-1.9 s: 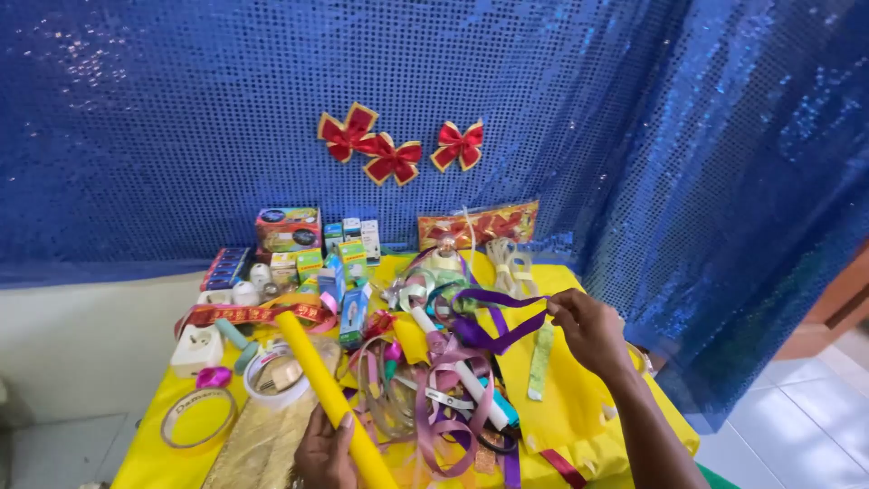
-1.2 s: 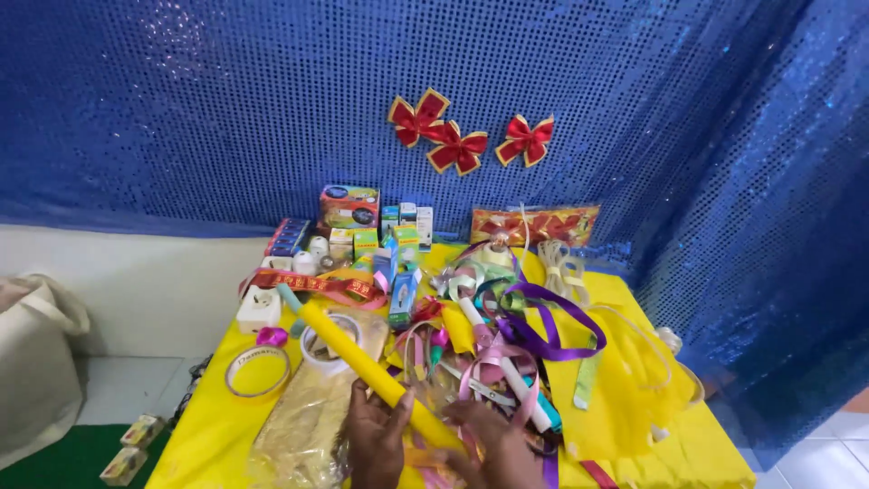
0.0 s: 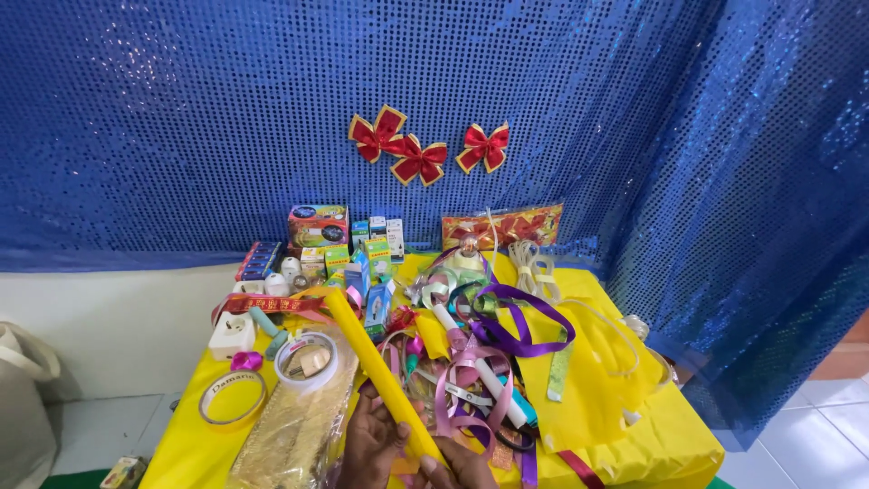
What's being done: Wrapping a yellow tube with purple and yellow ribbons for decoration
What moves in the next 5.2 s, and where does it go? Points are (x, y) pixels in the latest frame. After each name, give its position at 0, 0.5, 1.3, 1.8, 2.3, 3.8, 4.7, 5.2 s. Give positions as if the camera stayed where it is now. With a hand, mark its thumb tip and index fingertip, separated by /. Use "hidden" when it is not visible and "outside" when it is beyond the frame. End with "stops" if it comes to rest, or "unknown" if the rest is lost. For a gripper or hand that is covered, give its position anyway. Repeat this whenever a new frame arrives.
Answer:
yellow tube: (384, 383) (370, 382) (360, 377) (363, 374) (375, 376) (367, 367) (338, 391) (339, 397)
purple satin ribbon: (524, 321) (524, 321) (524, 321) (524, 321) (524, 321) (501, 313) (507, 353) (509, 353)
left hand: (409, 424)/(393, 384) (389, 410)/(368, 376) (397, 418)/(380, 380) (408, 425)/(383, 388) (409, 430)/(399, 391) (400, 412)/(387, 380) (404, 415)/(388, 399) (406, 420)/(389, 404)
right hand: (420, 453)/(409, 446) (425, 469)/(419, 443) (424, 455)/(425, 430) (404, 455)/(411, 425) (407, 456)/(401, 443) (525, 334)/(527, 334) (478, 434)/(470, 403) (469, 433)/(457, 416)

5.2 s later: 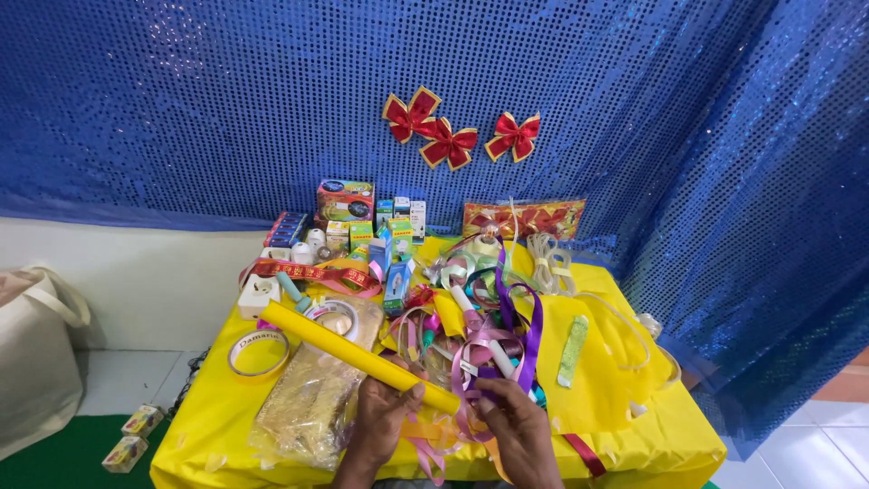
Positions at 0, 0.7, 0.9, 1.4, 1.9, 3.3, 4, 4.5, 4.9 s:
yellow tube: (361, 359) (391, 389) (432, 444) (479, 428) (450, 420) (466, 430) (467, 448) (463, 453) (471, 445)
purple satin ribbon: (525, 333) (525, 338) (529, 344) (534, 331) (533, 343) (536, 348) stops
left hand: (423, 387)/(407, 371) (443, 414)/(459, 380) (465, 407)/(488, 399) (490, 413)/(485, 398) (457, 380)/(477, 374) (484, 421)/(493, 401) (489, 429)/(485, 397) (486, 441)/(483, 407) (482, 450)/(487, 404)
right hand: (482, 404)/(471, 388) (498, 399)/(490, 386) (517, 415)/(510, 398) (528, 358)/(521, 346) (500, 406)/(490, 385) (491, 417)/(489, 413) (537, 401)/(530, 403) (518, 410)/(517, 416) (514, 410)/(522, 419)

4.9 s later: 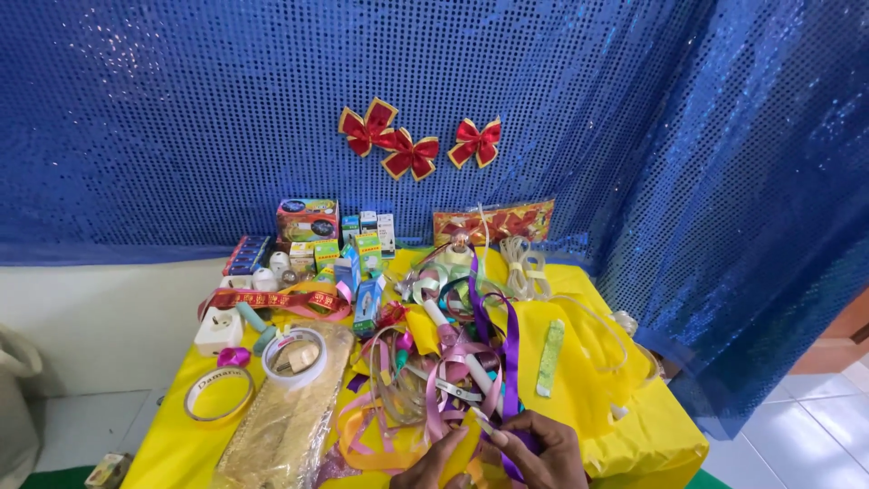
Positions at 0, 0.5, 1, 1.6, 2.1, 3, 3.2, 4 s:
yellow tube: (451, 473) (455, 460) (447, 442) (449, 440) stops
purple satin ribbon: (511, 367) (512, 358) (511, 349) (509, 345) stops
left hand: (463, 478)/(466, 426) (469, 449)/(474, 413) (465, 425)/(465, 383) stops
right hand: (493, 433)/(501, 441) (497, 408)/(495, 416) (494, 380)/(495, 390) (480, 377)/(486, 389) (477, 379)/(484, 392) (478, 382)/(480, 397) stops

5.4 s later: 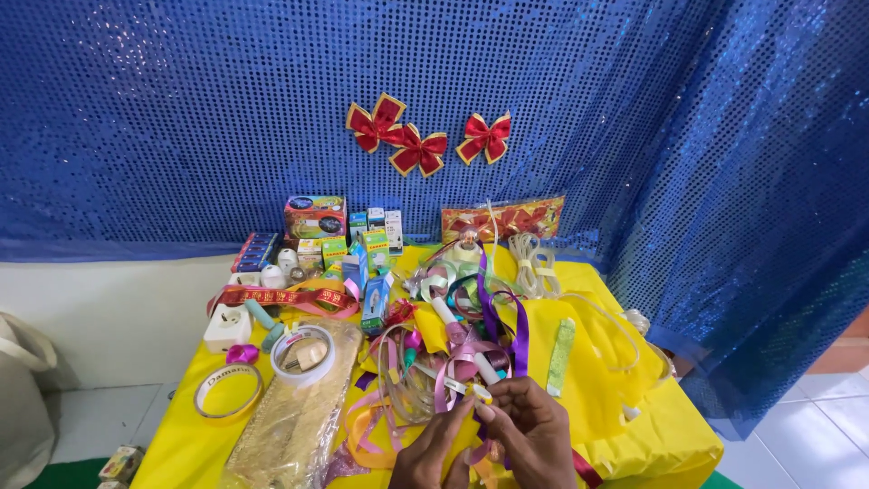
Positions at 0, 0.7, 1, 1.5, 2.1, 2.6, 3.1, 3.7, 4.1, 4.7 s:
yellow tube: (459, 454) (455, 459) (454, 461) (456, 466) (461, 465) (455, 469) (450, 465) (443, 463) (397, 452) (387, 450)
purple satin ribbon: (520, 348) (520, 351) (520, 353) (519, 353) (520, 353) (520, 355) (522, 355) (521, 358) (519, 359) (517, 370)
left hand: (468, 438)/(471, 396) (463, 450)/(463, 394) (464, 450)/(451, 393) (482, 443)/(465, 393) (474, 440)/(465, 402) (453, 437)/(464, 406) (458, 436)/(452, 403) (440, 423)/(433, 399) (379, 405)/(393, 394) (365, 407)/(384, 407)
right hand: (479, 405)/(485, 397) (487, 410)/(487, 399) (489, 411)/(486, 398) (487, 411)/(487, 395) (492, 413)/(498, 402) (480, 421)/(485, 404) (470, 431)/(469, 423) (490, 421)/(490, 429) (537, 388)/(533, 385) (518, 311)/(507, 311)

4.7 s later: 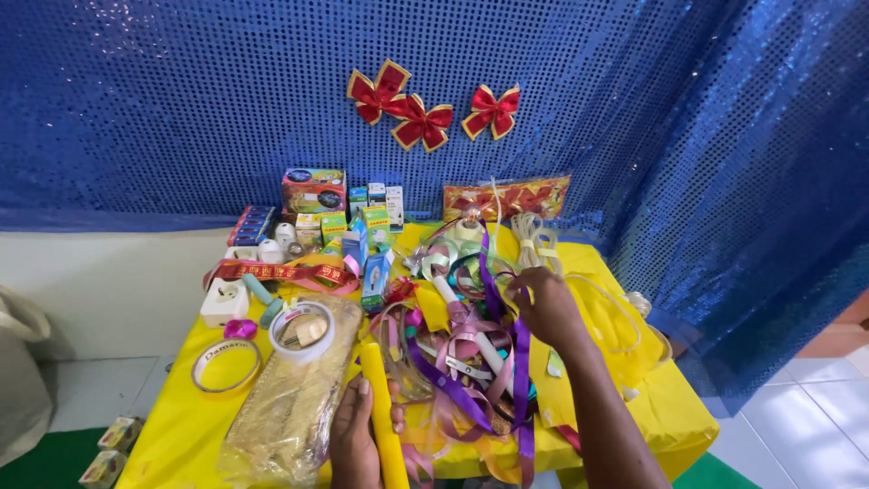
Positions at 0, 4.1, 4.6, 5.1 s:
yellow tube: (386, 427) hidden hidden (409, 410)
purple satin ribbon: (517, 350) (495, 292) (487, 265) (504, 302)
right hand: (520, 291)/(508, 291) (495, 234)/(502, 239) (485, 197)/(469, 185) (507, 216)/(497, 206)

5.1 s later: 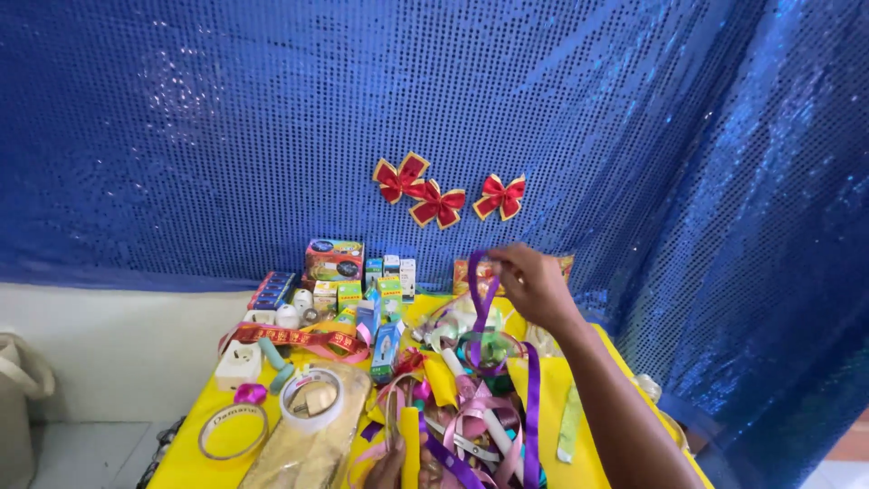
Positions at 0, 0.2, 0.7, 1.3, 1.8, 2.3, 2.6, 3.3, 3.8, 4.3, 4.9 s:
yellow tube: (410, 459) (404, 462) (402, 482) outside outside outside outside outside outside outside outside
purple satin ribbon: (496, 346) (496, 365) (483, 393) (465, 395) (467, 398) (465, 399) (469, 399) stops
left hand: (401, 440)/(424, 438) (394, 440)/(418, 439) (390, 434)/(410, 431) (412, 445)/(429, 438) (428, 464)/(421, 453) (433, 463)/(423, 453) (422, 451)/(424, 449) (394, 439)/(424, 448) (422, 437)/(443, 419) (444, 467)/(472, 468) (451, 469)/(471, 445)
right hand: (496, 263)/(486, 254) (512, 325)/(504, 307) (509, 408)/(506, 368) (478, 438)/(469, 385) (472, 427)/(472, 395) (447, 465)/(429, 445) (456, 452)/(445, 448) (459, 441)/(456, 453) (481, 430)/(484, 435) (487, 437)/(485, 438) (466, 451)/(468, 450)

